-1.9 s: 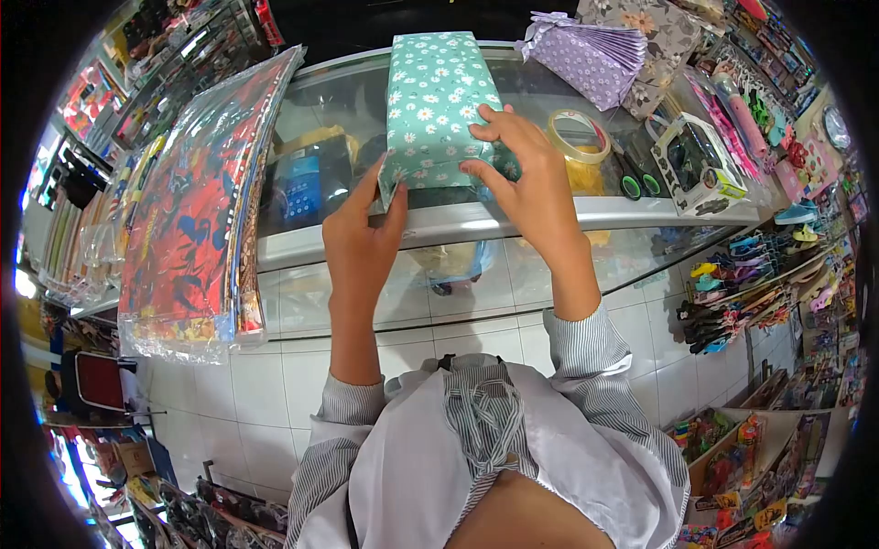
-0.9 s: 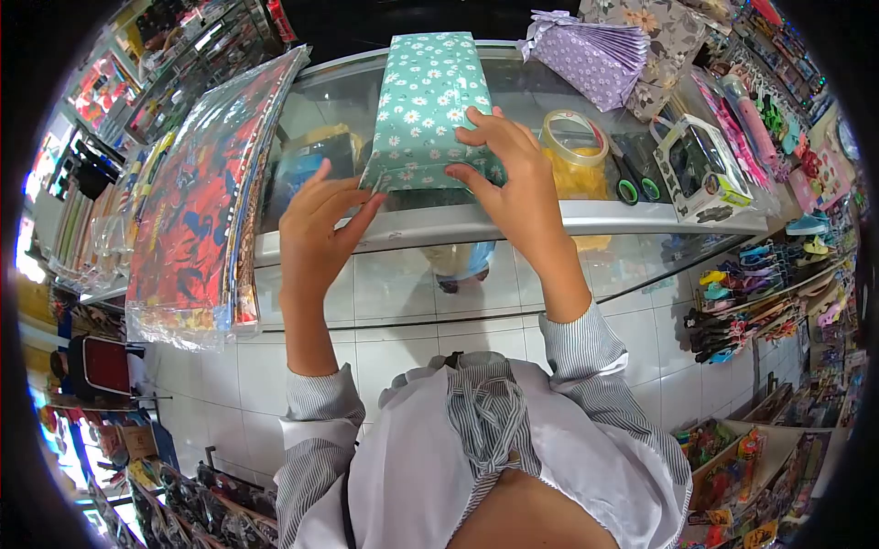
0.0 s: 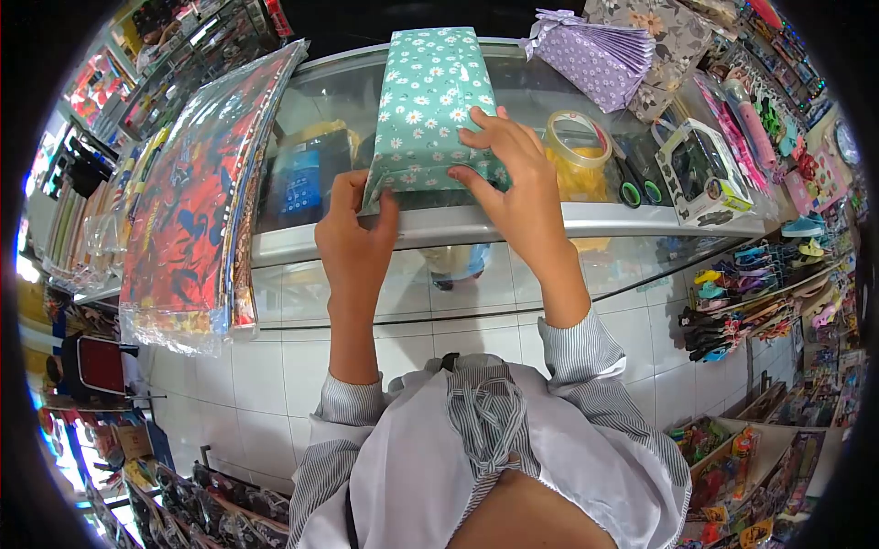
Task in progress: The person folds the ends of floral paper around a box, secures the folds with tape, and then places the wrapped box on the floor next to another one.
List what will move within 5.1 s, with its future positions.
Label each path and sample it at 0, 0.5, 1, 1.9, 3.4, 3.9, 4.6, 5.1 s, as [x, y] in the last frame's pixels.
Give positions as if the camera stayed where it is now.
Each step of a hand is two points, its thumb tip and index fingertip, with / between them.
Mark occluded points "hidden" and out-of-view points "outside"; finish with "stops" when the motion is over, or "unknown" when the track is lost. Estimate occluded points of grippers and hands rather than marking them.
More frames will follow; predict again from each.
box wrapped in green floral paper: [433, 110] [431, 108] [430, 108] [431, 110] [429, 111] [429, 112] [425, 98] [382, 109]
left hand: [388, 189]/[371, 179] [385, 188]/[371, 177] [378, 185]/[370, 180] [392, 195]/[373, 183] [384, 199]/[383, 221] [402, 187]/[359, 141] [437, 162]/[413, 91] [390, 156]/[346, 79]
right hand: [458, 172]/[467, 141] [456, 174]/[462, 143] [454, 173]/[463, 141] [458, 170]/[464, 139] [454, 171]/[460, 139] [454, 172]/[463, 139] [472, 150]/[489, 105] [409, 145]/[386, 109]

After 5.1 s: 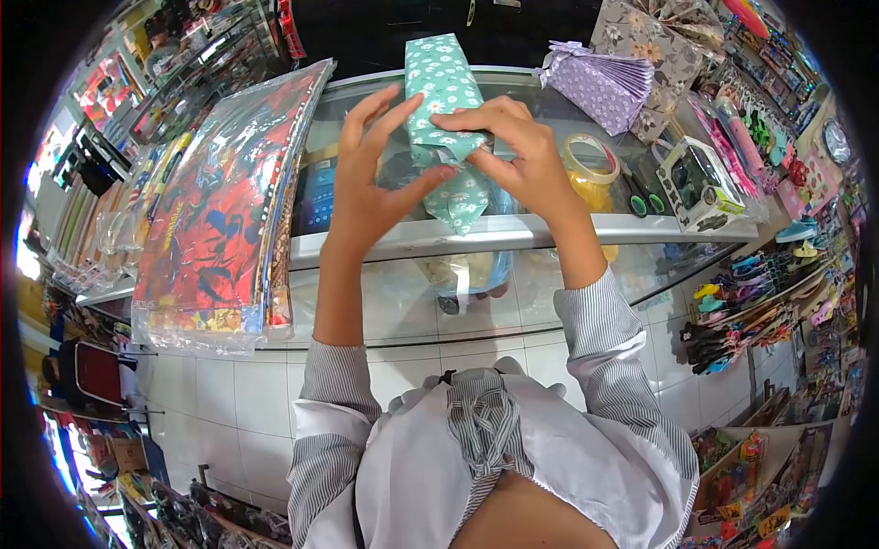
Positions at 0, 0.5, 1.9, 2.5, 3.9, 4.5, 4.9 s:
box wrapped in green floral paper: [445, 121] [456, 112] [460, 116] [460, 116] [461, 99] stops
left hand: [447, 163]/[422, 91] [445, 155]/[466, 134] [444, 156]/[462, 132] [443, 152]/[468, 131] [463, 156]/[471, 144] [474, 182]/[471, 130] [459, 168]/[469, 132]
right hand: [463, 155]/[448, 121] [470, 169]/[468, 123] [474, 168]/[464, 137] [472, 163]/[476, 138] [496, 157]/[494, 135] [491, 168]/[487, 139] [487, 158]/[493, 143]

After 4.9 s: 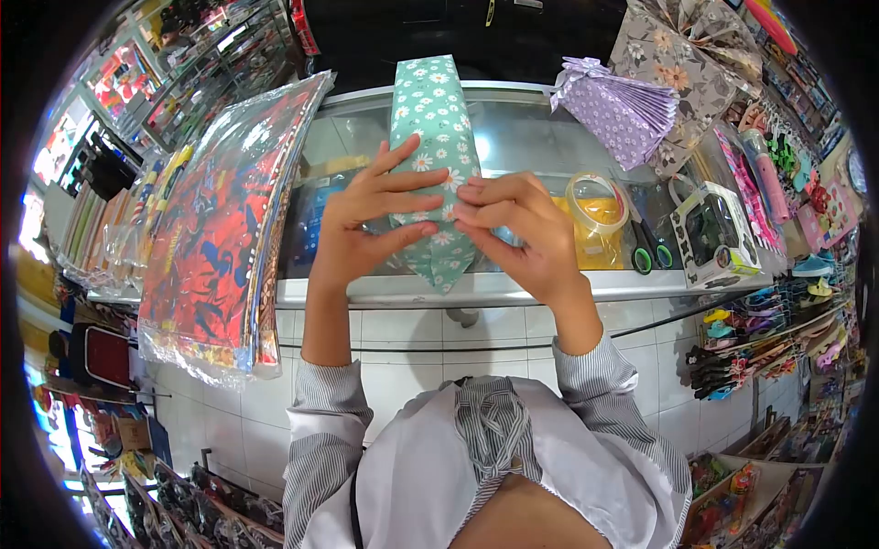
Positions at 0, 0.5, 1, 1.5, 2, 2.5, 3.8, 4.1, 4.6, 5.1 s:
box wrapped in green floral paper: [434, 158] [437, 166] [436, 175] [421, 166] [368, 188] [386, 188] [403, 183] stops
left hand: [435, 233]/[442, 199] [427, 217]/[434, 199] [423, 218]/[427, 203] [416, 218]/[413, 197] [345, 247]/[326, 206] [387, 265]/[352, 227] [431, 267]/[404, 199] stops
right hand: [461, 230]/[467, 216] [452, 225]/[465, 212] [445, 236]/[468, 175] [433, 244]/[470, 172] [411, 246]/[441, 178] [441, 227]/[461, 172] [443, 232]/[405, 223] [424, 244]/[405, 228] [424, 257]/[404, 231] [428, 252]/[412, 237]

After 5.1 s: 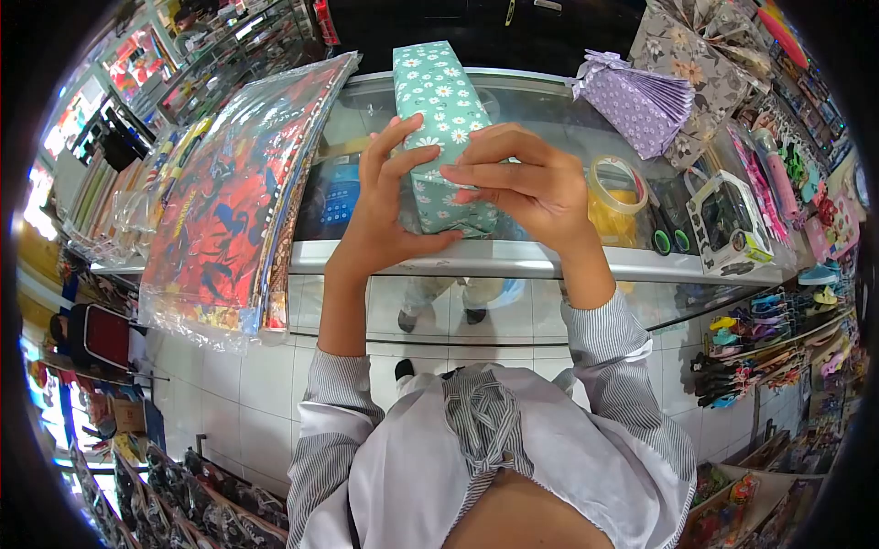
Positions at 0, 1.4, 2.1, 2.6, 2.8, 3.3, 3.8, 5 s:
box wrapped in green floral paper: [444, 133] [448, 135] [452, 139] [450, 144] [453, 145] [454, 142] [455, 136] [464, 135]
left hand: [459, 232]/[440, 152] [459, 226]/[443, 145] [443, 197]/[441, 183] [449, 187]/[447, 169] [452, 188]/[446, 168] [461, 199]/[449, 168] [463, 212]/[457, 158] [470, 183]/[469, 162]
right hand: [464, 199]/[453, 177] [470, 196]/[442, 174] [473, 201]/[471, 182] [476, 240]/[473, 194] [483, 262]/[480, 248] [472, 223]/[517, 157] [471, 227]/[514, 148] [484, 198]/[498, 185]

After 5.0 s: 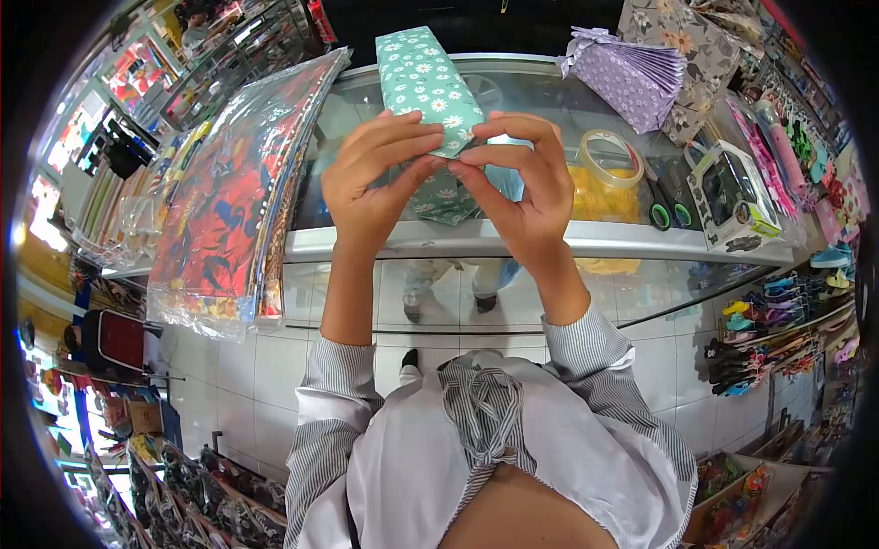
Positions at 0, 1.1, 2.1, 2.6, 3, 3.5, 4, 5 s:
box wrapped in green floral paper: [430, 113] [425, 107] [433, 110] [430, 109] [430, 111] [431, 115] [394, 128] [446, 119]
left hand: [442, 160]/[437, 138] [443, 166]/[438, 143] [453, 167]/[449, 144] [453, 166]/[447, 148] [449, 158]/[448, 143] [439, 163]/[452, 134] [383, 180]/[361, 136] [439, 185]/[407, 131]
right hand: [455, 173]/[466, 159] [454, 173]/[449, 159] [456, 177]/[466, 161] [462, 161]/[471, 140] [452, 175]/[460, 157] [463, 209]/[477, 200] [453, 221]/[447, 207] [497, 183]/[509, 132]

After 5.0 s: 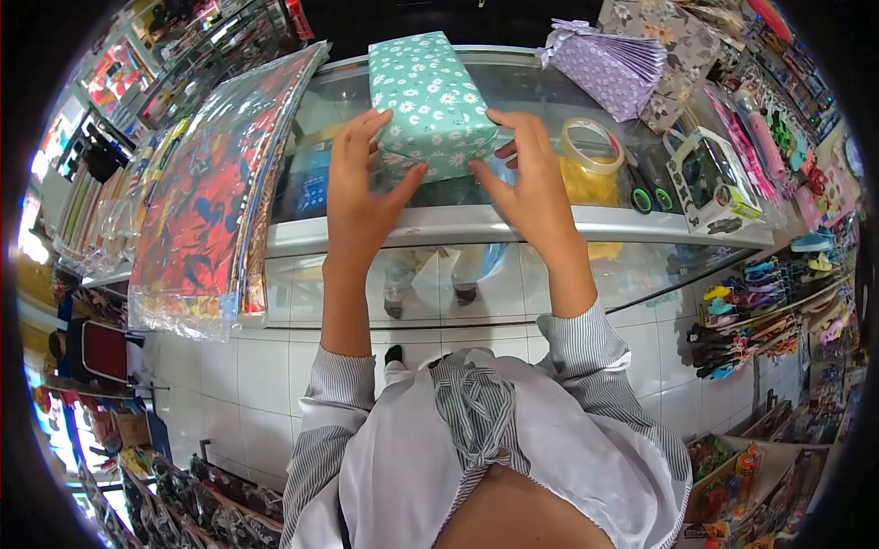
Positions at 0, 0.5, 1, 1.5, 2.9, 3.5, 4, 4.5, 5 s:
roll of clear tape: [592, 144] [587, 141] [564, 185] [568, 180] [585, 151] stops
black and green scissors: [643, 184] [643, 184] [643, 184] [643, 184] [643, 185] [630, 262] [578, 237] [574, 225] [574, 224]
left hand: [423, 172]/[392, 119] [455, 244]/[443, 230] [550, 208]/[539, 162] [538, 190]/[532, 186] [475, 250]/[476, 236] [484, 223]/[482, 238] [482, 215]/[477, 228] [467, 214]/[465, 224] [466, 211]/[467, 224]
right hand: [481, 169]/[493, 118] [597, 169]/[596, 155] [564, 244]/[576, 216] [559, 240]/[574, 213] [645, 198]/[653, 193] [627, 330]/[611, 277] [604, 267]/[549, 270] [598, 257]/[550, 263] [605, 256]/[553, 267]

